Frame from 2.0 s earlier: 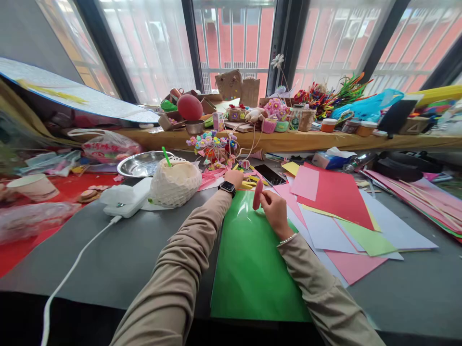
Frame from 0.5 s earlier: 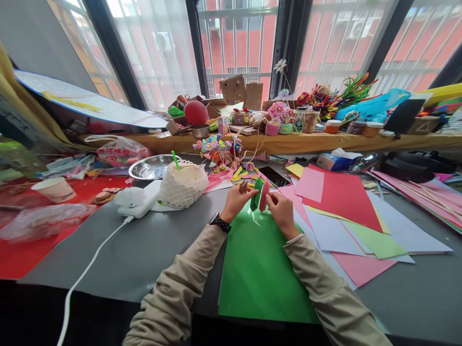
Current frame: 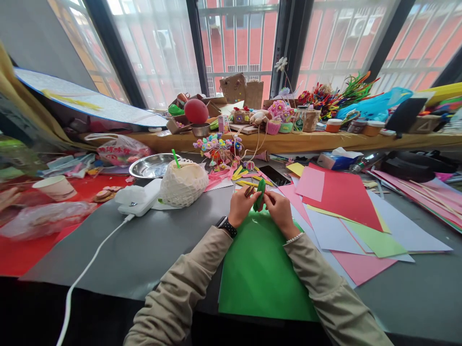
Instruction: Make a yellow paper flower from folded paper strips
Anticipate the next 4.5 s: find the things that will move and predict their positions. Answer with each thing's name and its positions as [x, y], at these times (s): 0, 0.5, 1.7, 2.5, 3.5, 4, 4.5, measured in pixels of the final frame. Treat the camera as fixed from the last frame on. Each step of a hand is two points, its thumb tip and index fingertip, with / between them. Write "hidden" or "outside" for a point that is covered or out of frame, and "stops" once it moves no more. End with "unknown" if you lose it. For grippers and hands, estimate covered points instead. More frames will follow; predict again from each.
left hand: [259, 192]/[254, 195] [258, 191]/[256, 194] [266, 201]/[260, 200] [228, 178]/[226, 177] [263, 210]/[259, 211] [264, 209]/[260, 208] [261, 196]/[260, 196]

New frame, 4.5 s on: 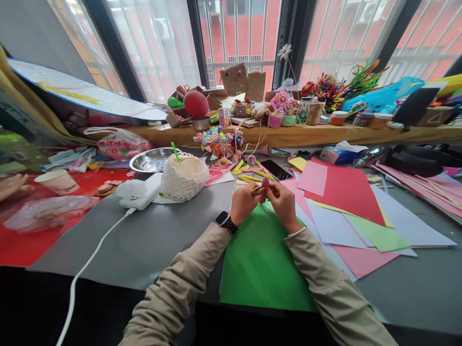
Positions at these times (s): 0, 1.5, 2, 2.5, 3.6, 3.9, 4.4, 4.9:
left hand: [262, 191]/[261, 191] [272, 195]/[265, 206] [270, 195]/[263, 204] [275, 198]/[263, 207] [263, 196]/[253, 203] [263, 196]/[255, 202] [266, 193]/[258, 200] [257, 178]/[250, 193]

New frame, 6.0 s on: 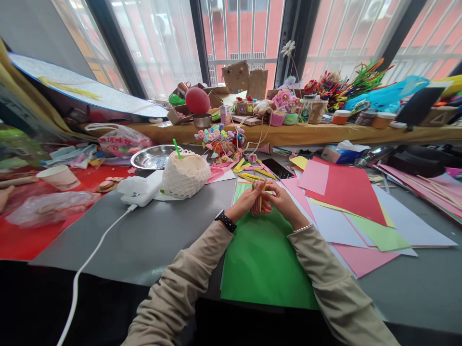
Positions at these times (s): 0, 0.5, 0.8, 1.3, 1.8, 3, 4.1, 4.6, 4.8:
stack of folded colored paper strips: [257, 200] [258, 202] [257, 199] [260, 192] [260, 192] [261, 188] [264, 191] stops
left hand: [265, 182]/[273, 201] [266, 182]/[273, 202] [266, 182]/[266, 200] [265, 181]/[271, 188] [261, 180]/[269, 177] [256, 180]/[264, 176] [270, 192]/[267, 201] [270, 196]/[270, 202] [272, 196]/[267, 204]
right hand: [261, 192]/[257, 191] [260, 195]/[258, 196] [259, 193]/[260, 194] [261, 190]/[259, 189] [260, 191]/[257, 187] [258, 193]/[256, 190] [268, 185]/[271, 194] stops

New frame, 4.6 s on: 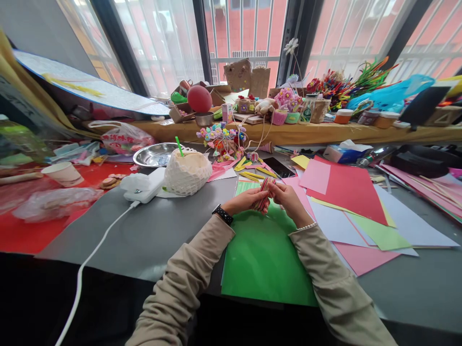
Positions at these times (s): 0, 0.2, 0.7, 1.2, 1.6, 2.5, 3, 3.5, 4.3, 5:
stack of folded colored paper strips: [264, 191] [263, 191] [264, 192] [265, 193] [263, 189] [264, 185] [261, 194] [258, 198] [258, 201] [257, 202]
left hand: [271, 193]/[270, 200] [273, 194]/[268, 202] [274, 199]/[268, 203] [271, 201]/[262, 207] [271, 194]/[268, 197] [265, 189]/[266, 182] [258, 193]/[260, 191] [255, 200]/[258, 195] [251, 201]/[255, 195] [252, 206]/[254, 197]
right hand: [268, 184]/[271, 194] [268, 184]/[269, 193] [267, 186]/[267, 194] [266, 187]/[263, 191] [269, 183]/[271, 191] [273, 185]/[271, 181] [265, 193]/[262, 189] [263, 198]/[258, 195] [264, 202]/[263, 200] [264, 205]/[263, 200]

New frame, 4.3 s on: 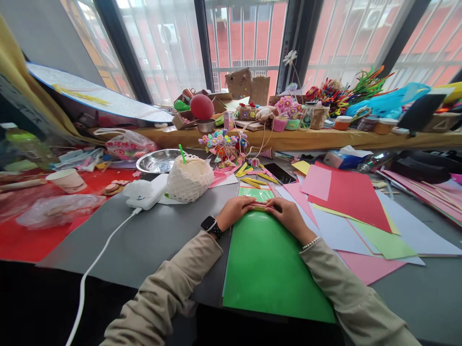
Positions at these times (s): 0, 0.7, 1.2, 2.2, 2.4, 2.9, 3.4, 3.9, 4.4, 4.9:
left hand: [254, 208]/[257, 201] [255, 213]/[256, 204] [253, 211]/[253, 206] [255, 212]/[258, 205] [254, 211]/[258, 202] [257, 209]/[260, 204] [257, 213]/[258, 211] stops

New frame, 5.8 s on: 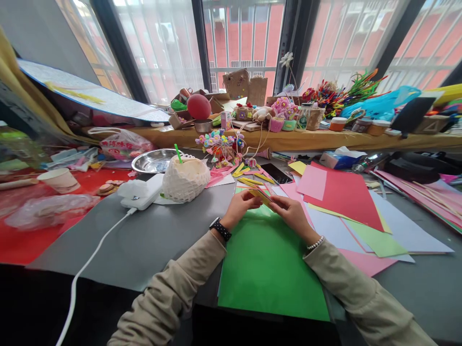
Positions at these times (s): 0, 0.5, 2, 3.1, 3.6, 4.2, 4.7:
left hand: [265, 199]/[263, 195] [263, 199]/[263, 194] [248, 196]/[256, 194] [258, 197]/[261, 197] [254, 200]/[252, 193] [256, 201]/[255, 198] [260, 203]/[259, 200]
right hand: [268, 204]/[267, 198] [269, 204]/[267, 198] [279, 199]/[276, 192] [274, 199]/[269, 193] [275, 201]/[272, 195] [274, 210]/[269, 206] [275, 210]/[269, 206]

